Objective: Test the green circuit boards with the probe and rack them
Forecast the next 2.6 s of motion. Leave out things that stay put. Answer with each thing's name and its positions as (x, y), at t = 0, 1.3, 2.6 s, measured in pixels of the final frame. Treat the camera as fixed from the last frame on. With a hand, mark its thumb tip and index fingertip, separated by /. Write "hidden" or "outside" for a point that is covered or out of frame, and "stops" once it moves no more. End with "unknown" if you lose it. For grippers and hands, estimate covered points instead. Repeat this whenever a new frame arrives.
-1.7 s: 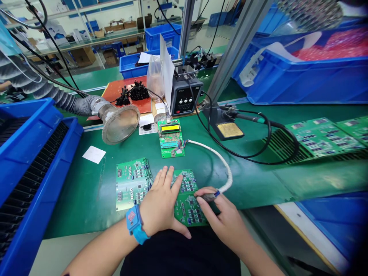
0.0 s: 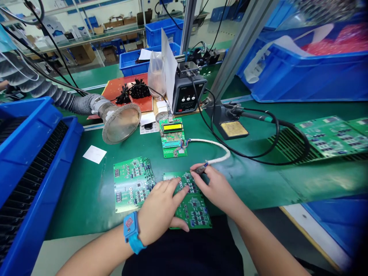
test probe with white cable: (200, 169) (200, 169) (212, 176)
left hand: (188, 237)/(187, 187) (181, 219)/(193, 217) (188, 227)/(192, 219)
right hand: (193, 173)/(191, 171) (196, 173)/(193, 173) (202, 179)/(198, 174)

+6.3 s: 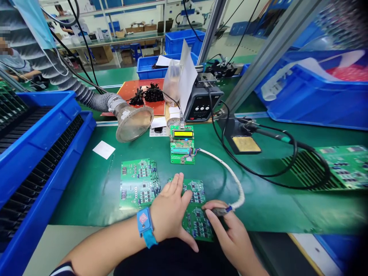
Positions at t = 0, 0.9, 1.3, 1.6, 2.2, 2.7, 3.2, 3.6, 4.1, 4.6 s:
test probe with white cable: (220, 211) (215, 184) (211, 184) (207, 181) (208, 181) (208, 182) (208, 181) (208, 181) (215, 186) (217, 210)
green circuit board: (190, 209) (142, 183) (138, 184) stops
left hand: (202, 257)/(190, 194) (147, 219)/(147, 165) (198, 238)/(199, 226) (198, 239)/(199, 227) (196, 236)/(196, 232) (191, 241)/(184, 227) (192, 244)/(184, 223) (192, 244)/(192, 210) (192, 246)/(191, 207) (189, 244)/(192, 208)
right hand: (209, 212)/(205, 208) (204, 183)/(200, 179) (201, 183)/(198, 180) (199, 183)/(196, 181) (199, 182)/(197, 181) (199, 183)/(196, 180) (199, 182)/(197, 181) (199, 182)/(197, 180) (205, 189)/(201, 185) (207, 211)/(203, 207)

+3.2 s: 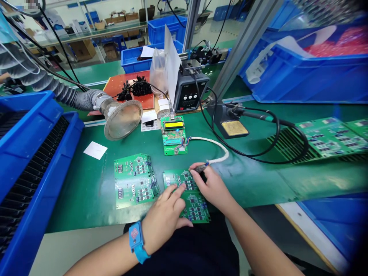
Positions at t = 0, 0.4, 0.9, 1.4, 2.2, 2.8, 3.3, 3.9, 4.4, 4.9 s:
test probe with white cable: (201, 168) (201, 168) (208, 172) (211, 194) (210, 196) (210, 195) (210, 195) (210, 195) (219, 173) (205, 168)
green circuit board: (185, 196) (185, 196) (185, 196) (185, 196) (185, 196) (185, 196) (185, 196) (185, 196) (183, 194) (133, 183)
left hand: (191, 229)/(182, 211) (192, 228)/(189, 197) (191, 231)/(188, 195) (189, 230)/(188, 196) (194, 231)/(188, 196) (197, 238)/(186, 176) (199, 239)/(186, 176) (197, 239)/(186, 176) (188, 237)/(182, 171) (171, 219)/(167, 177)
right hand: (192, 171)/(191, 170) (193, 170)/(191, 169) (198, 176)/(195, 172) (203, 196)/(198, 193) (202, 197)/(198, 195) (202, 197)/(199, 194) (201, 196)/(198, 194) (201, 196)/(198, 194) (209, 176)/(205, 171) (197, 170)/(194, 167)

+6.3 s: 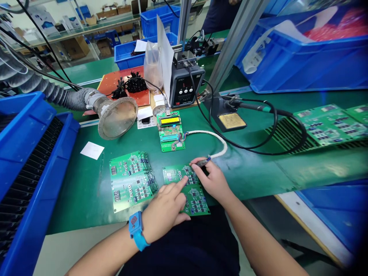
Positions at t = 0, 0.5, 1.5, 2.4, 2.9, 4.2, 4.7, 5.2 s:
test probe with white cable: (202, 163) (202, 162) (203, 163) (213, 188) (213, 189) (212, 188) (212, 188) (225, 180)
left hand: (187, 220)/(182, 211) (189, 223)/(183, 210) (189, 222)/(187, 205) (190, 222)/(187, 206) (190, 221)/(187, 205) (204, 229)/(188, 172) (202, 228)/(188, 172) (196, 237)/(191, 176)
right hand: (194, 165)/(192, 164) (194, 164)/(192, 164) (196, 166)/(193, 163) (204, 190)/(201, 189) (203, 190)/(200, 188) (204, 190)/(199, 188) (204, 190)/(200, 188) (210, 178)/(205, 176)

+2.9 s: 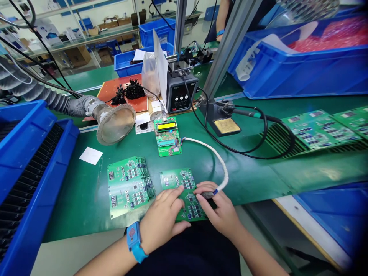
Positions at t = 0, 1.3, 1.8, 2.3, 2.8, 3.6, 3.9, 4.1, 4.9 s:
test probe with white cable: (208, 194) (208, 193) (208, 193) (220, 184) (196, 168) stops
green circuit board: (183, 195) (183, 195) (183, 195) (183, 200) (127, 185) stops
left hand: (187, 227)/(184, 211) (201, 235)/(185, 177) (199, 234)/(185, 177) (193, 243)/(187, 181) (135, 212)/(131, 168) (177, 195)/(182, 183) (176, 192)/(181, 185) (176, 192)/(181, 185) (178, 207)/(183, 203)
right hand: (199, 194)/(196, 193) (200, 194)/(196, 193) (200, 195)/(196, 193) (205, 183)/(200, 181) (188, 170)/(186, 167) stops

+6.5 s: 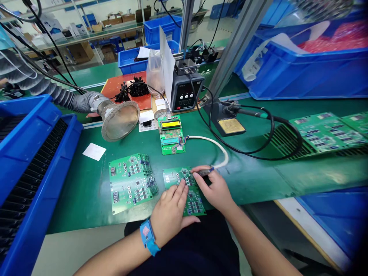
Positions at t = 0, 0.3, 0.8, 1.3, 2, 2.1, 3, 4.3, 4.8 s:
test probe with white cable: (205, 172) (209, 188) (207, 189) (207, 189) (207, 190) (207, 190) (208, 192) (249, 197) hidden
green circuit board: (184, 192) (184, 192) (184, 192) (184, 192) (184, 192) (184, 192) (184, 192) (184, 192) (136, 175)
left hand: (200, 222)/(189, 186) (197, 220)/(188, 186) (196, 219)/(189, 187) (190, 202)/(190, 185) (193, 177)/(195, 175) (190, 180)/(192, 171) (194, 224)/(183, 172) (137, 185)/(119, 152) (119, 171)/(123, 168)
right hand: (195, 174)/(193, 173) (200, 190)/(198, 189) (198, 191)/(196, 190) (199, 191)/(196, 190) (199, 191)/(196, 191) (199, 191)/(196, 190) (198, 192)/(196, 191) (147, 173)/(150, 175) (121, 177)/(129, 170)

